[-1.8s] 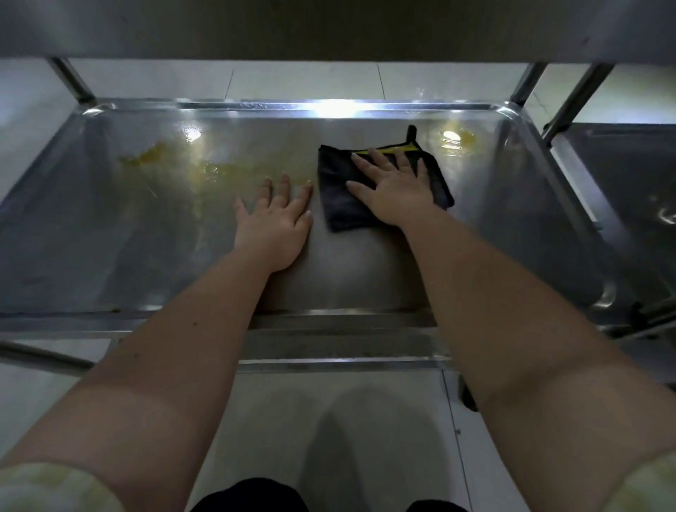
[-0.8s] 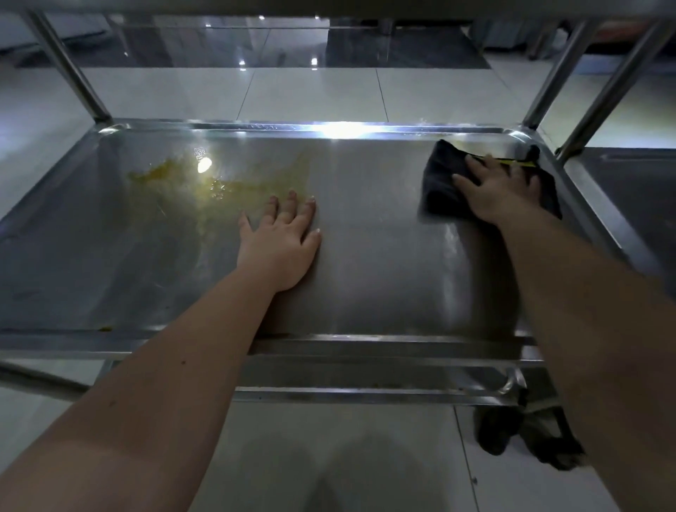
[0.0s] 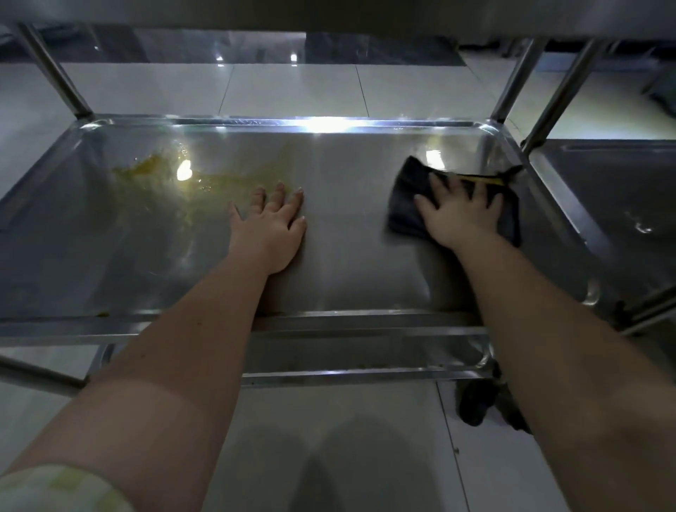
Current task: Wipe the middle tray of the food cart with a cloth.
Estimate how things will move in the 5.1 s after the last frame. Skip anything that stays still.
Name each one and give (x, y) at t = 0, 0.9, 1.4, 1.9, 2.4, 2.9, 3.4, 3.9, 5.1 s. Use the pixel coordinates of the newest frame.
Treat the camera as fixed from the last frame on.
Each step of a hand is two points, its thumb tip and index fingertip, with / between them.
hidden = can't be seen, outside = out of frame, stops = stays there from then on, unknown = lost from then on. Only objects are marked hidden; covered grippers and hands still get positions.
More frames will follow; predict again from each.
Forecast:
dark gray and yellow cloth: (454, 205) (387, 275) (361, 167) (394, 227) (419, 211) (453, 174) (490, 260) (334, 270) (242, 197)
left hand: (301, 214)/(299, 185) (297, 214)/(295, 186) (299, 215)/(299, 185) (303, 216)/(299, 186) (305, 216)/(301, 187) (306, 216)/(302, 186) (308, 217)/(303, 189) (307, 210)/(312, 178) (287, 197)/(271, 166)
right hand: (419, 195)/(435, 174) (343, 281)/(349, 240) (327, 167)/(338, 147) (359, 228)/(358, 193) (382, 210)/(391, 183) (417, 169)/(429, 153) (448, 253)/(459, 220) (335, 247)/(350, 218) (308, 206)/(317, 181)

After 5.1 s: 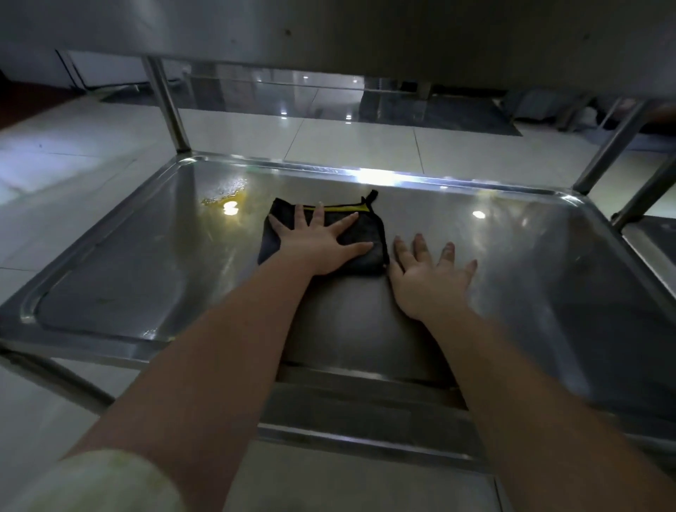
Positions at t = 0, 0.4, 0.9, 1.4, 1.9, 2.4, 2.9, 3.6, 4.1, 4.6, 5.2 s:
dark gray and yellow cloth: (323, 239) (332, 228) (303, 265) (308, 250) (231, 323) (245, 226) (227, 244) (243, 216) (176, 308) (138, 310) (70, 326)
left hand: (370, 244)/(353, 212) (376, 238)/(364, 205) (352, 277)/(344, 233) (353, 262)/(343, 223) (284, 345)/(285, 283) (286, 234)/(279, 204) (266, 252)/(264, 217) (285, 223)/(276, 193) (217, 326)/(230, 269) (177, 330)/(193, 273) (134, 337)/(140, 283)
right hand: (390, 256)/(400, 232) (391, 255)/(398, 232) (388, 261)/(395, 235) (391, 259)/(397, 236) (324, 251)/(335, 216) (316, 261)/(325, 232) (316, 261)/(326, 232) (314, 263)/(323, 235) (315, 263)/(325, 236) (259, 270)/(268, 238) (230, 287)/(248, 250)

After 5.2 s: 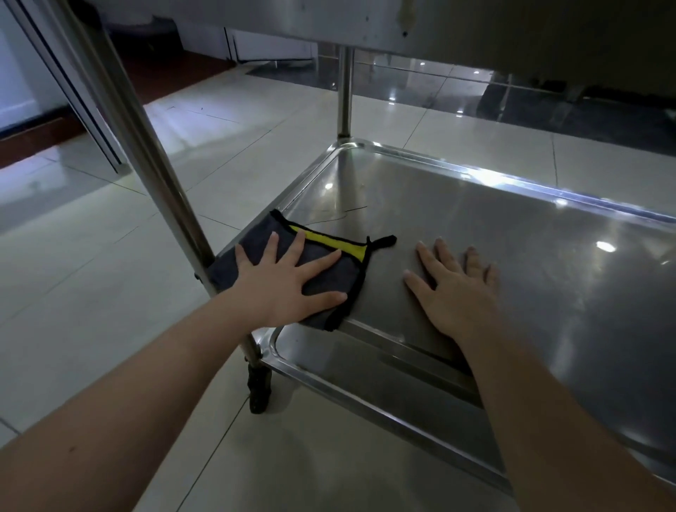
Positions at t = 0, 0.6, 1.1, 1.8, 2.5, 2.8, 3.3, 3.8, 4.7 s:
dark gray and yellow cloth: (293, 271) (360, 188) (300, 248) (351, 198) (305, 260) (371, 292) (396, 298) (404, 297) (363, 277)
left hand: (342, 293)/(339, 248) (408, 199)/(395, 173) (341, 273)/(341, 232) (404, 211)/(384, 184) (351, 281)/(347, 237) (443, 321)/(413, 261) (470, 334)/(437, 273) (481, 329)/(448, 269) (440, 295)/(405, 246)
right hand: (408, 270)/(421, 239) (409, 274)/(420, 240) (410, 269)/(420, 238) (411, 278)/(423, 246) (566, 357)/(556, 321) (581, 367)/(574, 328) (589, 365)/(589, 325) (573, 364)/(584, 323) (580, 364)/(582, 325)

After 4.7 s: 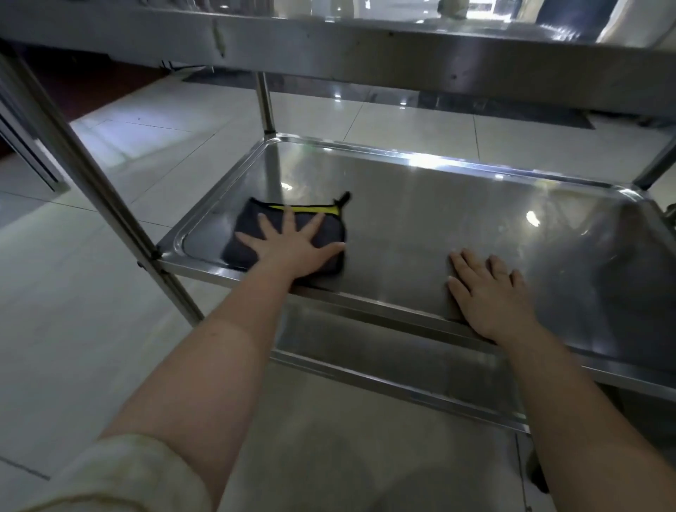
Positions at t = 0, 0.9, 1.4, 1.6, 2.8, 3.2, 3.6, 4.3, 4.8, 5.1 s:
dark gray and yellow cloth: (287, 238) (375, 258) (248, 220) (269, 210) (399, 236) (433, 238) (531, 335) (509, 428) (522, 392) (517, 391)
left hand: (346, 241)/(321, 211) (432, 275)/(408, 234) (301, 228)/(284, 201) (322, 217)/(302, 192) (374, 222)/(379, 216) (428, 216)/(416, 196) (512, 298)/(494, 276) (489, 389)/(492, 383) (491, 411)/(497, 401) (427, 347)/(424, 324)
right hand: (451, 277)/(455, 251) (449, 277)/(454, 251) (453, 279)/(456, 252) (449, 276)/(453, 250) (392, 264)/(415, 247) (478, 214)/(468, 202) (604, 321)/(580, 299) (539, 418)/(534, 404) (540, 439)/(531, 422) (487, 384)/(497, 365)

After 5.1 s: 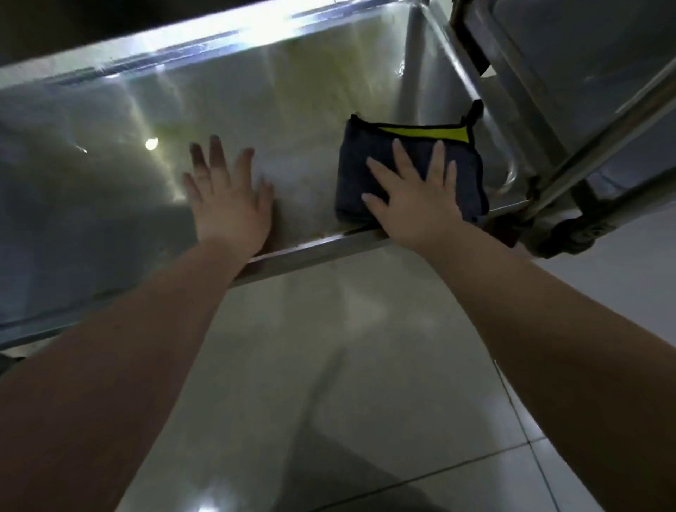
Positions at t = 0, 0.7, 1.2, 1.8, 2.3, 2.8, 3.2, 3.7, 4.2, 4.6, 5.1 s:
dark gray and yellow cloth: (410, 175) (343, 193) (403, 167) (339, 163) (370, 176) (471, 151) (328, 182) (330, 181) (215, 189) (363, 126) (239, 215)
left hand: (264, 184)/(245, 151) (260, 188)/(251, 154) (256, 186)/(253, 153) (249, 185)/(245, 153) (253, 186)/(249, 153) (253, 186)/(249, 153) (250, 187)/(246, 154) (148, 218)/(142, 189) stops
right hand: (367, 189)/(373, 154) (296, 226)/(288, 180) (349, 177)/(352, 136) (290, 181)/(288, 141) (309, 193)/(318, 152) (411, 166)/(425, 127) (269, 207)/(275, 162) (284, 205)/(286, 158) (159, 219)/(171, 172) (310, 135)/(333, 104) (193, 239)/(197, 189)

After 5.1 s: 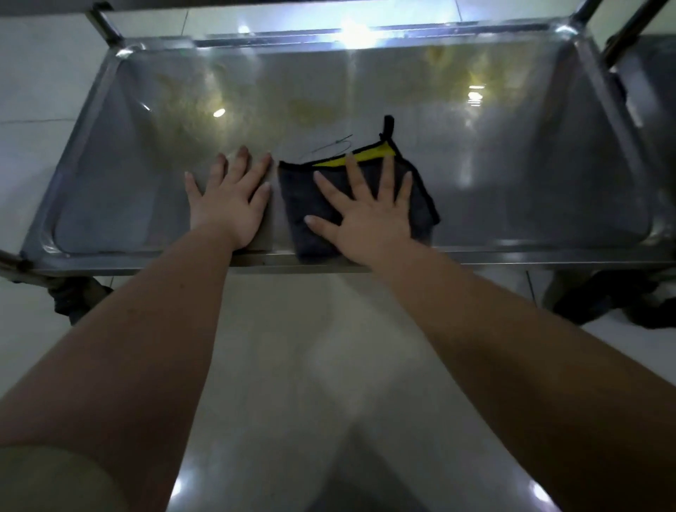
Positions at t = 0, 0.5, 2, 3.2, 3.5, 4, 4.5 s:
dark gray and yellow cloth: (357, 203) (515, 199) (321, 216) (180, 216) (207, 221) (264, 218) (93, 221)
left hand: (264, 182)/(265, 152) (267, 187)/(266, 156) (372, 212)/(360, 176) (237, 222)/(225, 179) (267, 224)/(253, 184) (318, 224)/(309, 183) (159, 219)/(147, 183)
right hand: (310, 215)/(322, 168) (455, 193)/(483, 158) (384, 192)/(393, 166) (343, 203)/(348, 170) (341, 203)/(346, 170) (331, 201)/(331, 169) (310, 214)/(317, 177)

